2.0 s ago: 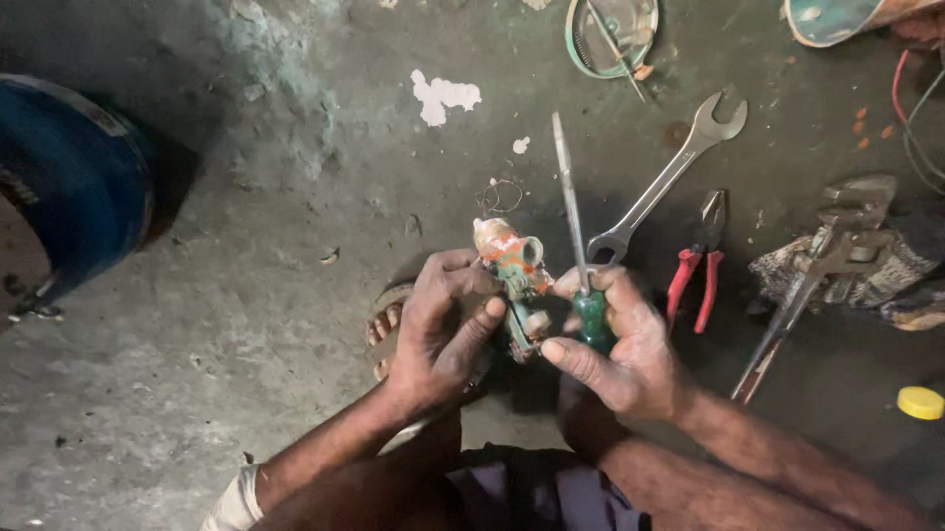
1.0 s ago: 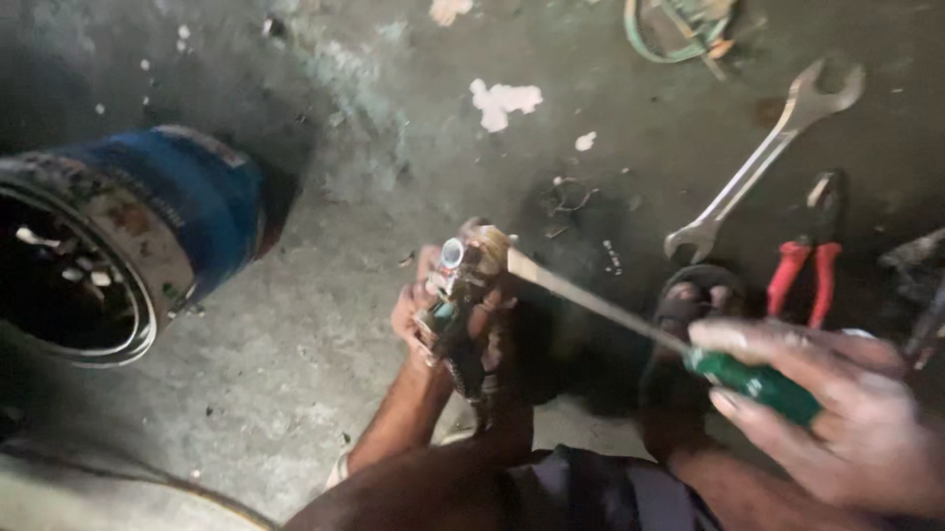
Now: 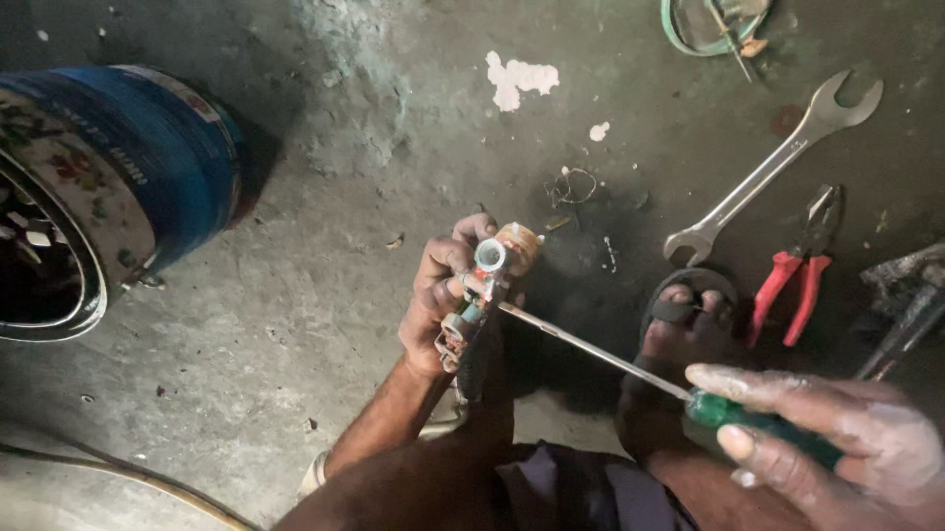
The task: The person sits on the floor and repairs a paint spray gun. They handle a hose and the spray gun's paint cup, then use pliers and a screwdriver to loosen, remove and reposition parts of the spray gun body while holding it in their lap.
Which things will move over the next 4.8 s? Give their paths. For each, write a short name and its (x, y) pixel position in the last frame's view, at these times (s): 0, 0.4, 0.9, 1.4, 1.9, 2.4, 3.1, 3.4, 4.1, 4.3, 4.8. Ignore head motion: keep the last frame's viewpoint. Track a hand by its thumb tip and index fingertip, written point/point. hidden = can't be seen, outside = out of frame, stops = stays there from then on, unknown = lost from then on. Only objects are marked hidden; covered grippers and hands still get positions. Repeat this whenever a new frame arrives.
paint spray gun body: (481, 292) (481, 305) (474, 298) (496, 315) (474, 303) (475, 311) (480, 314) (481, 313) (486, 319) (498, 324) (488, 319)
green-handled screwdriver: (667, 386) (667, 403) (655, 398) (690, 404) (673, 416) (655, 413) (660, 410) (659, 415) (680, 424) (671, 436) (655, 417)
left hand: (456, 280)/(469, 264) (464, 293)/(469, 280) (458, 286)/(461, 275) (469, 306)/(477, 292) (457, 289)/(456, 281) (432, 307)/(464, 287) (448, 303)/(465, 285) (447, 304)/(466, 285) (460, 311)/(472, 296) (468, 317)/(479, 306) (467, 313)/(472, 297)
right hand: (730, 439)/(705, 379) (746, 449)/(713, 389) (751, 440)/(680, 401) (765, 434)/(734, 384) (756, 423)/(696, 382) (747, 442)/(726, 388) (773, 443)/(744, 405) (764, 437)/(734, 403) (760, 468)/(731, 391) (749, 476)/(720, 420) (749, 448)/(707, 405)

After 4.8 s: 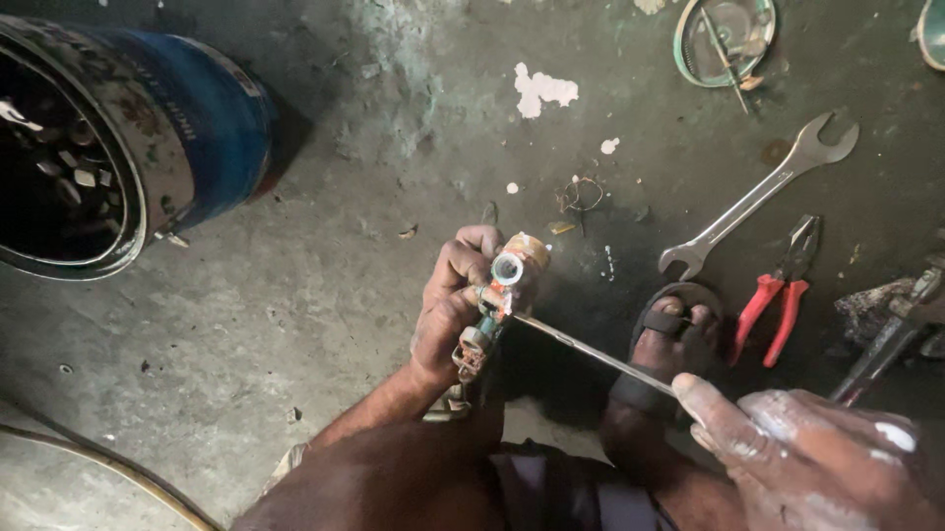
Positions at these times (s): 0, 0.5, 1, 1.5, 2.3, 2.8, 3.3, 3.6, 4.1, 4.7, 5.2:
paint spray gun body: (495, 307) (481, 275) (518, 294) (526, 254) (520, 246) (530, 257) (547, 283) (520, 250) (515, 232) (538, 253) (515, 233)
green-handled screwdriver: (657, 385) (671, 339) (668, 275) (723, 229) stops
red-handled pliers: (783, 288) (783, 288) (775, 297) (788, 300) (666, 362) (653, 368) (659, 394) (665, 318) (663, 361) (663, 358) (683, 342)
left hand: (476, 298)/(481, 286) (473, 261)/(474, 249) (509, 315)/(534, 228) (529, 269)/(497, 207) (535, 279)/(508, 225) (541, 287)/(522, 233) (541, 296)/(538, 245) (521, 272)/(496, 225) (529, 264)/(506, 207) (536, 274)/(521, 219) (522, 262)/(500, 204)
right hand: (731, 450)/(693, 407) (692, 379)/(673, 341) (704, 315)/(744, 283) (752, 325)/(777, 311) (756, 495)/(701, 442) (776, 488)/(697, 431) (746, 528)/(653, 430) (730, 423)/(719, 354) (775, 495)/(684, 431) (730, 500)/(691, 453) (740, 456)/(703, 384)

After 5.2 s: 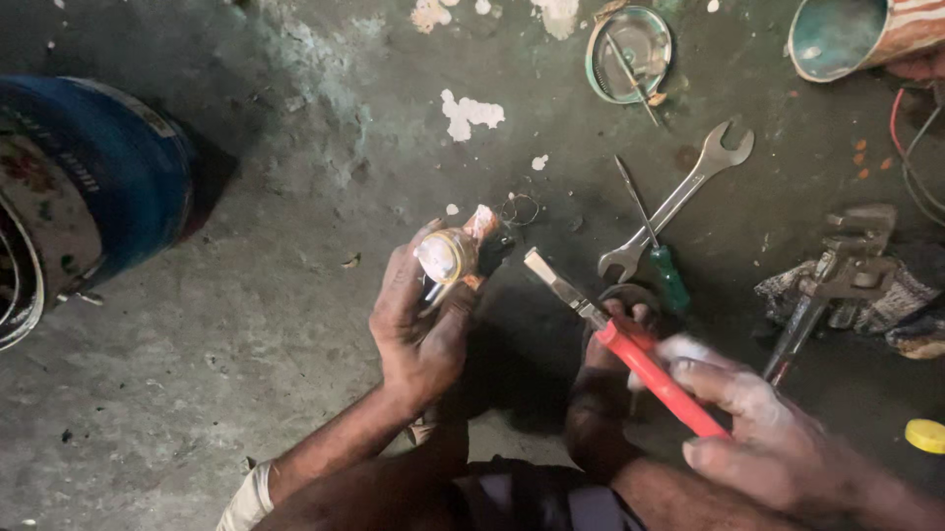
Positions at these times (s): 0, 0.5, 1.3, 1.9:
paint spray gun body: (458, 254) (473, 262) (499, 255) (545, 259)
red-handled pliers: (625, 344) (605, 352) (585, 326) (589, 351)
left hand: (468, 281)/(440, 227) (475, 289)/(453, 235) (501, 281)/(492, 224) (549, 299)/(539, 231)
right hand: (685, 445)/(647, 381) (687, 462)/(636, 425) (598, 372)/(606, 332) (586, 288)/(573, 272)

